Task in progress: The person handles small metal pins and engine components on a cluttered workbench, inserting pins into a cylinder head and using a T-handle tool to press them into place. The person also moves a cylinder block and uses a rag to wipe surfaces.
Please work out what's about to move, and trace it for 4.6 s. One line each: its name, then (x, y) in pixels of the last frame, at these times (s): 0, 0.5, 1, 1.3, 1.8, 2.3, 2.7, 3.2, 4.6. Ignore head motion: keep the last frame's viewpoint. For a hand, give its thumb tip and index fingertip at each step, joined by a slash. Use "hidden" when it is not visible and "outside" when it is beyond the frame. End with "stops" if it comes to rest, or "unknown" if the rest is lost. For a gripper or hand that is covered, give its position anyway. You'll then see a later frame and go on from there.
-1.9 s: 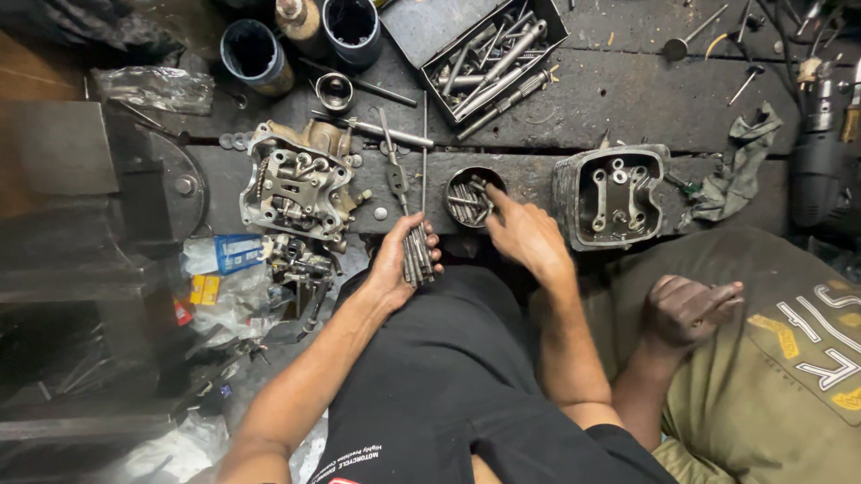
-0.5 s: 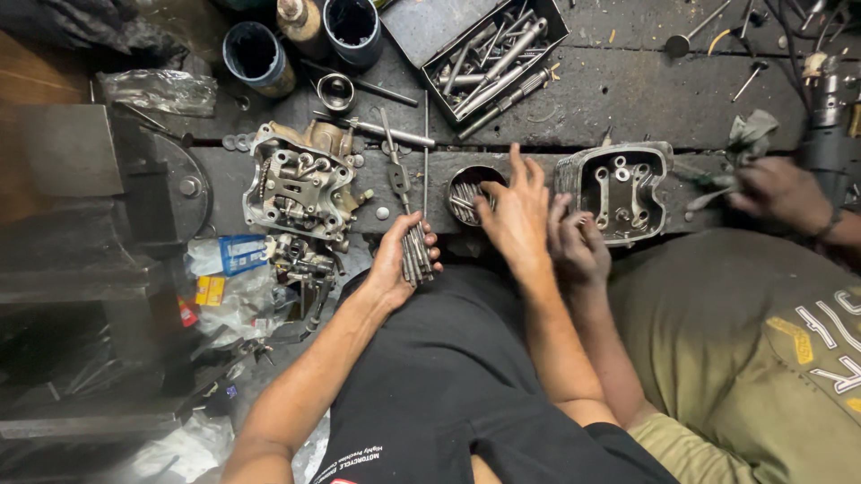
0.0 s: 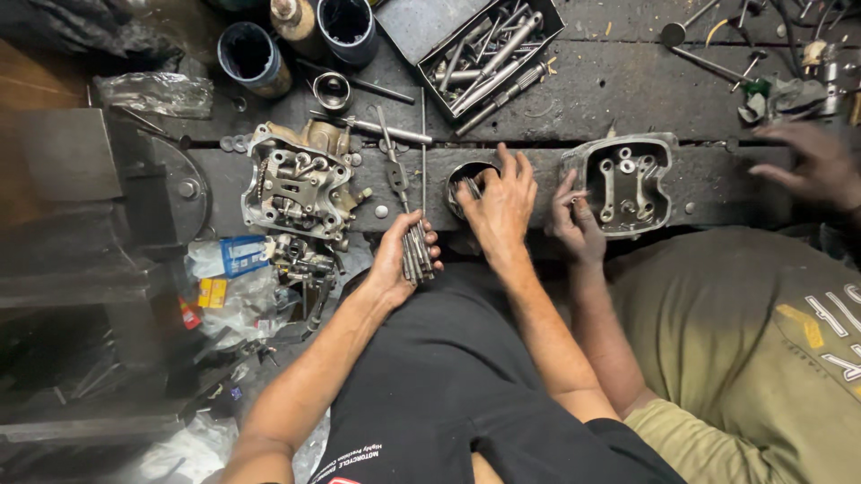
right hand: (462, 189)/(481, 183) (463, 189)/(476, 178) (482, 185)/(486, 177) (487, 187)/(487, 181) (483, 188)/(492, 178) (481, 187)/(487, 167) (456, 209)/(461, 184) (489, 193)/(496, 178) (342, 66)/(323, 66)

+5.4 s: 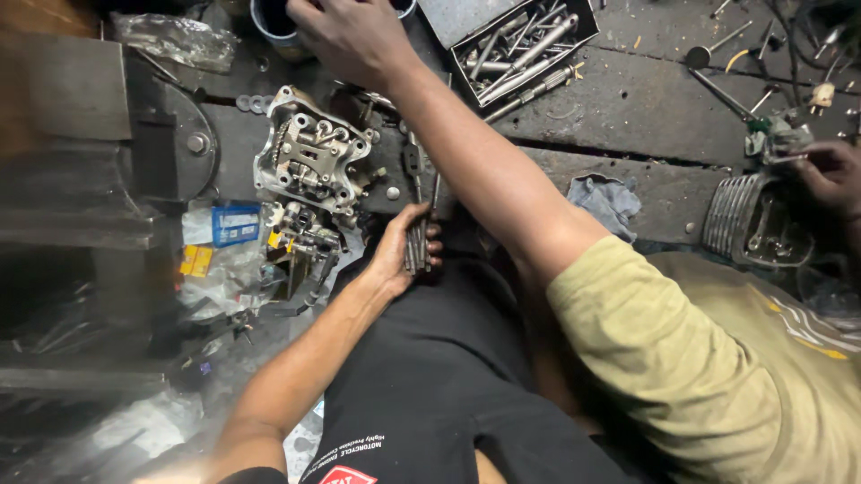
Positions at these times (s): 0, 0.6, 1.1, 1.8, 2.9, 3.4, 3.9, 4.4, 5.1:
left hand: (422, 204)/(432, 219) (409, 203)/(419, 221) (405, 204)/(419, 221) (428, 211)/(439, 228) (418, 207)/(429, 222) (421, 207)/(431, 221) (419, 206)/(431, 221) (420, 206)/(431, 220) (411, 203)/(429, 217)
right hand: (303, 31)/(298, 10) (470, 188)/(478, 170) (492, 173)/(499, 167) (520, 178)/(525, 170) (463, 192)/(475, 174) (465, 187)/(478, 177) (467, 183)/(477, 176) (462, 183)/(473, 175) (487, 197)/(486, 193)

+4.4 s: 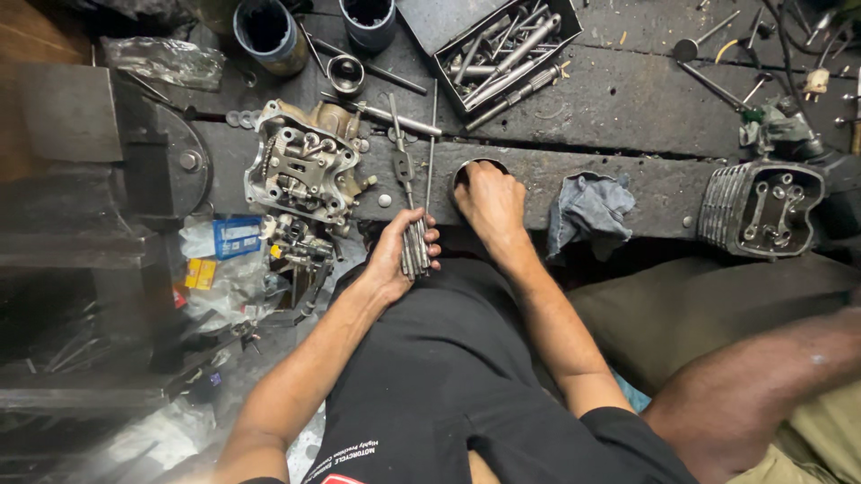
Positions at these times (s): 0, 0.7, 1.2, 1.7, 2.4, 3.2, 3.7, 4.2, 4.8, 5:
right hand: (461, 185)/(472, 177) (485, 199)/(484, 194) (418, 238)/(426, 232) (433, 214)/(432, 210) (505, 184)/(500, 169) (485, 205)/(472, 193) (486, 213)/(472, 188) (517, 206)/(495, 191) (529, 196)/(506, 183) (513, 201)/(498, 184)

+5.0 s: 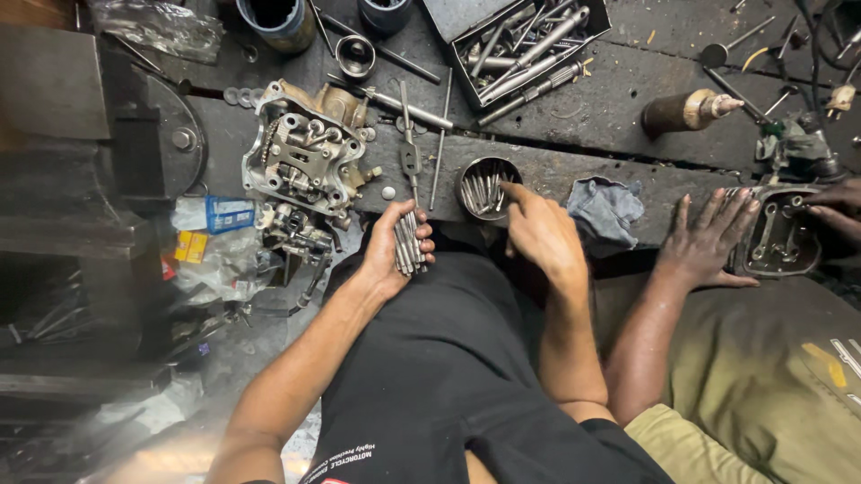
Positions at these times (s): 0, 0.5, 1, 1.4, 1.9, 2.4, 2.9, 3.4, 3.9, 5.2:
bunch of steel thread taps: (408, 242) (407, 242) (407, 242) (407, 243) (407, 242) (412, 240) (409, 235) (409, 236) (407, 229) (444, 217)
left hand: (408, 202)/(419, 219) (410, 201)/(420, 219) (411, 201)/(422, 220) (410, 202)/(420, 219) (410, 202)/(420, 219) (419, 198)/(428, 217) (416, 194)/(425, 212) (416, 195)/(425, 213) (410, 188)/(422, 207) (465, 192)/(465, 191)
right hand: (518, 206)/(502, 185) (499, 229)/(480, 200) (531, 214)/(507, 195) (516, 208)/(490, 184) (507, 209)/(503, 178) (541, 218)/(519, 191) (551, 219)/(522, 205) (507, 205)/(502, 179) (500, 203)/(505, 174) (505, 186)/(508, 179)

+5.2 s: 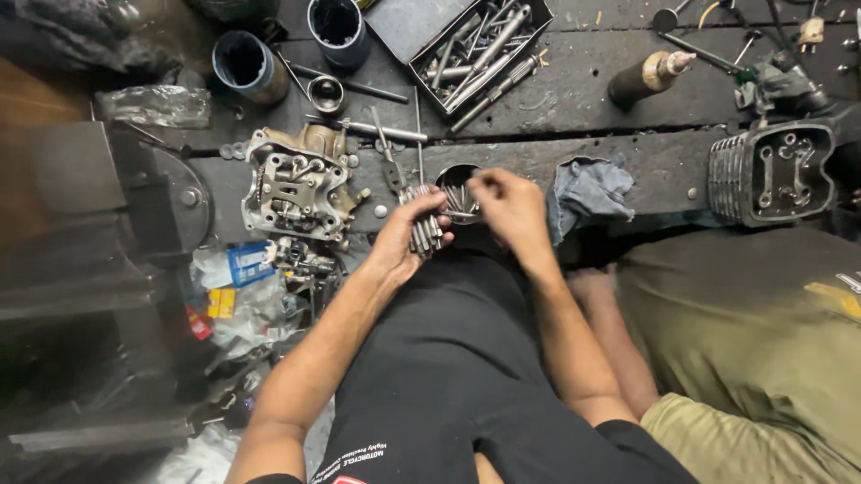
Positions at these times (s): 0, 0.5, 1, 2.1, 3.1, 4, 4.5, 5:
bunch of steel thread taps: (422, 222) (457, 164) (474, 169) hidden hidden hidden hidden hidden
single thin steel tap: hidden (523, 198) (527, 187) hidden hidden (446, 236) (410, 219) hidden
steel tap wrench: (393, 175) (393, 175) (393, 175) (375, 168) (412, 235) (416, 214) (393, 206) (402, 204)
small round tin of taps: (463, 192) (463, 192) (463, 192) (438, 190) (503, 147) (488, 154) stops
left hand: (436, 194)/(438, 194) (482, 158)/(468, 141) (498, 169)/(486, 146) (384, 170)/(364, 152) (421, 233)/(433, 208) (413, 235)/(425, 213) (404, 239)/(404, 212) (412, 228)/(406, 210)
right hand: (476, 183)/(479, 177) (531, 182)/(528, 188) (539, 168)/(536, 172) (432, 224)/(456, 146) (537, 153)/(532, 125) (458, 250)/(465, 237) (431, 231)/(434, 219) (473, 227)/(463, 217)

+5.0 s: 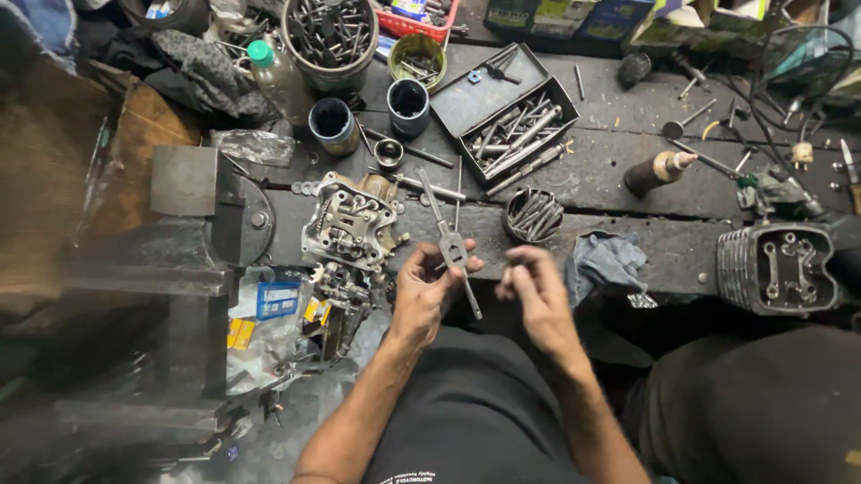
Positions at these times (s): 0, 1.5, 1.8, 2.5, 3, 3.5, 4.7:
steel tap wrench: (453, 250) (486, 223) (480, 226) (429, 279) (412, 314) (369, 221) (381, 189)
left hand: (461, 269)/(457, 255) (491, 246)/(482, 238) (485, 249)/(479, 237) (438, 292)/(441, 274) (428, 321)/(425, 310) (363, 222)/(367, 202) (386, 180)/(389, 169)
right hand: (513, 274)/(504, 266) (523, 228)/(529, 224) (513, 233)/(518, 227) (464, 280)/(461, 271) (458, 315)/(449, 319) (461, 299)/(453, 298) (451, 210)/(447, 197)

